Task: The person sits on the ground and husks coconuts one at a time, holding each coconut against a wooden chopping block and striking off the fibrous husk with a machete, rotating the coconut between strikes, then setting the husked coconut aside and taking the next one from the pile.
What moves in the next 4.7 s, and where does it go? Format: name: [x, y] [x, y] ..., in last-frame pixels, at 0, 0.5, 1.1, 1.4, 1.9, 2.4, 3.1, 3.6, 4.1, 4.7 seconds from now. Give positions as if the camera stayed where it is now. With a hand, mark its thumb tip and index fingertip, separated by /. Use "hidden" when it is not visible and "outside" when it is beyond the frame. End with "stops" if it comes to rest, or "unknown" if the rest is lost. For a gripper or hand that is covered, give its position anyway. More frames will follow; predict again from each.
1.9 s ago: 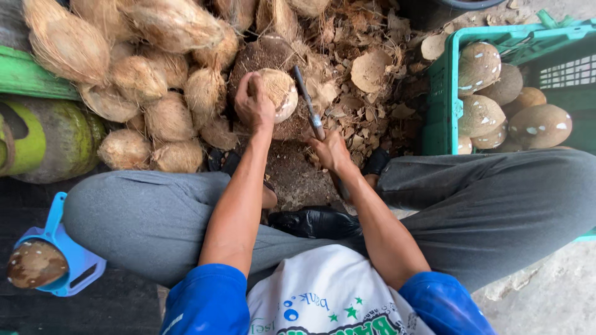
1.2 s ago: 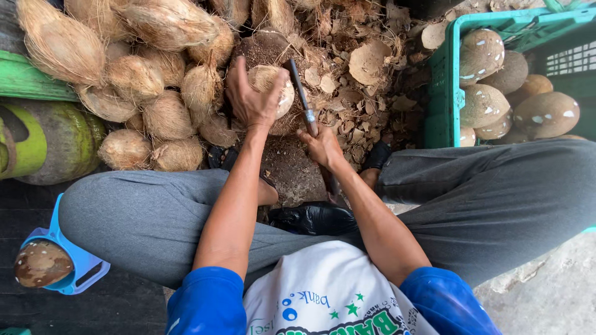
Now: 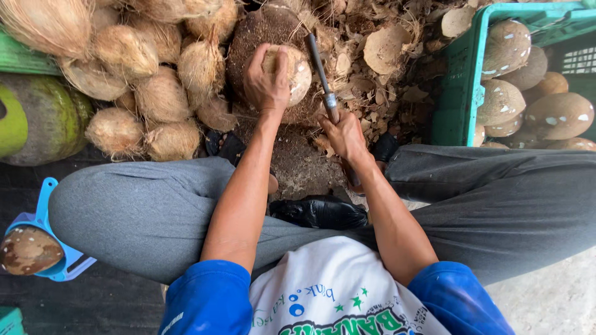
machete with wooden handle: [329, 99] [319, 102] [402, 62] [322, 86] [345, 78] [349, 78] [337, 80] [340, 79] [338, 90] [323, 95]
left hand: [281, 49]/[271, 44] [267, 42]/[252, 46] [268, 30]/[267, 44] [261, 26]/[269, 49] [267, 30]/[273, 47] [272, 32]/[275, 53] [277, 32]/[277, 51] [263, 28]/[269, 35] [267, 32]/[272, 44] [265, 37]/[265, 38]
right hand: [319, 114]/[322, 125] [305, 117]/[316, 132] [371, 78]/[374, 96] [310, 105]/[324, 123] [323, 105]/[326, 118] [324, 99]/[330, 116] [319, 96]/[328, 112] [323, 99]/[328, 115] [317, 102]/[326, 122] [316, 110]/[320, 116]

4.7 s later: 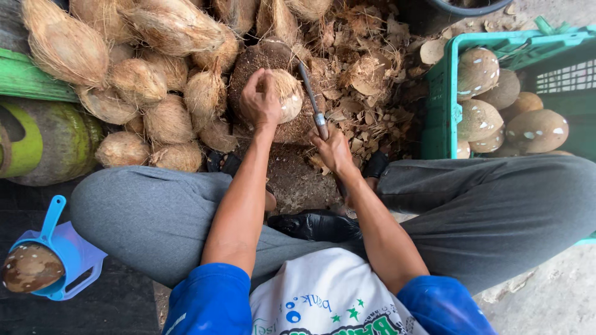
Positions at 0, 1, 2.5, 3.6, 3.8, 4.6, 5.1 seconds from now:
machete with wooden handle: [319, 118] [319, 117] [331, 107] [339, 109] [323, 119] [324, 109] [328, 105]
left hand: [264, 69]/[265, 70] [259, 68]/[262, 72] [270, 64]/[272, 81] [275, 69]/[280, 79] [274, 69]/[279, 77] [261, 59]/[264, 81] [257, 64]/[263, 84]
right hand: [312, 132]/[316, 138] [304, 128]/[314, 146] [315, 120]/[322, 128] [319, 123]/[327, 136] [312, 135]/[313, 140] [310, 123]/[318, 136] [309, 122]/[315, 138]

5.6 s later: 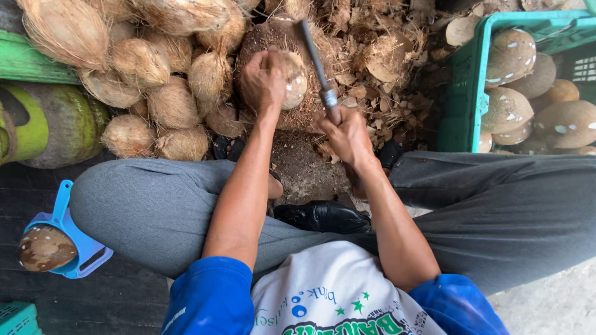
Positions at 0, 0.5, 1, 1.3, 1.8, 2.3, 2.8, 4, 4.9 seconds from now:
partly shelled coconut: [288, 79] [291, 80] [285, 77] [287, 78] [280, 82] [281, 86] [273, 79] [289, 78] [282, 78]
machete with wooden handle: [328, 96] [332, 94] [327, 97] [337, 92] [338, 90] [333, 92] [315, 106] [329, 98] [325, 100]
left hand: [273, 48]/[276, 66] [282, 49]/[275, 60] [285, 58]/[267, 46] [275, 55]/[268, 51] [264, 65]/[258, 57] [265, 70]/[259, 60] [282, 70]/[238, 71] [275, 43]/[274, 59] [272, 45]/[258, 52]
right hand: [316, 117]/[328, 132] [318, 110]/[333, 125] [315, 113]/[327, 128] [319, 110]/[325, 123] [321, 110]/[328, 122] [316, 111]/[326, 126] [311, 124]/[312, 128] [314, 112]/[325, 128] [311, 116]/[323, 128]

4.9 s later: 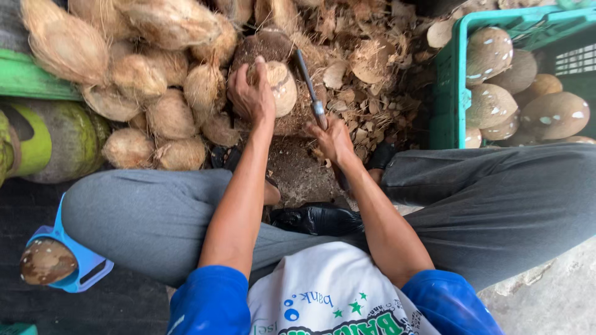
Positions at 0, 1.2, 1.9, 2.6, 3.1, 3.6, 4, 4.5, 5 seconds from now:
machete with wooden handle: [318, 108] [315, 105] [335, 97] [330, 106] [321, 109] [326, 106] [316, 114] [322, 109] [324, 98]
left hand: [265, 58]/[251, 66] [262, 77]/[249, 78] [265, 69]/[257, 69] [268, 57]/[269, 68] [271, 61]/[270, 74] [271, 58]/[267, 69] [262, 67]/[265, 67] [268, 68]/[264, 70] [256, 58]/[264, 73]
right hand: [305, 124]/[318, 136] [305, 122]/[315, 135] [319, 113]/[327, 126] [308, 117]/[320, 135] [308, 120]/[314, 133] [310, 119]/[319, 134] [303, 130]/[311, 140] [310, 125]/[322, 140] [305, 118]/[314, 134]

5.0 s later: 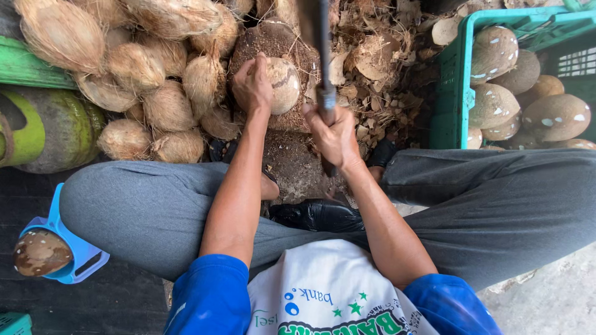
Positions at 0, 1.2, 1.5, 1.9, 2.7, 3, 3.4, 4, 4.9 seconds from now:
machete with wooden handle: [326, 93] [320, 106] [320, 103] [324, 101] [327, 105] [349, 98] [334, 109] [325, 108] [326, 111]
left hand: [257, 50]/[265, 66] [264, 51]/[267, 67] [263, 48]/[265, 65] [266, 53]/[266, 66] [272, 52]/[278, 68] [274, 50]/[275, 64] [273, 54]/[274, 68] [265, 60]/[267, 71] [259, 55]/[262, 71]
right hand: [306, 114]/[315, 129] [303, 116]/[313, 131] [305, 113]/[311, 129] [308, 115]/[313, 125] [315, 116]/[326, 132] [321, 112]/[326, 131] [313, 118]/[319, 131] [311, 121]/[318, 136] [314, 122]/[320, 135]

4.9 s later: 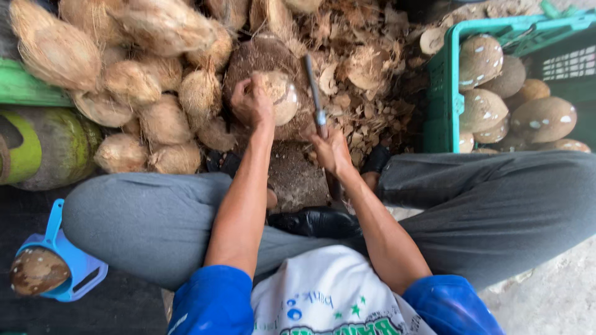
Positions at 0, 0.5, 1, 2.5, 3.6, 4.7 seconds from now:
machete with wooden handle: [320, 117] [315, 118] [318, 115] [307, 122] [310, 120] [314, 119]
left hand: [252, 65]/[256, 81] [246, 68]/[253, 82] [245, 72]/[252, 86] [259, 71]/[253, 68] [262, 66]/[260, 81] [268, 69]/[264, 71]
right hand: [309, 129]/[316, 141] [305, 135]/[307, 141] [307, 133]/[310, 142] [299, 135]/[300, 139] [305, 131]/[310, 139] [309, 130]/[315, 139]

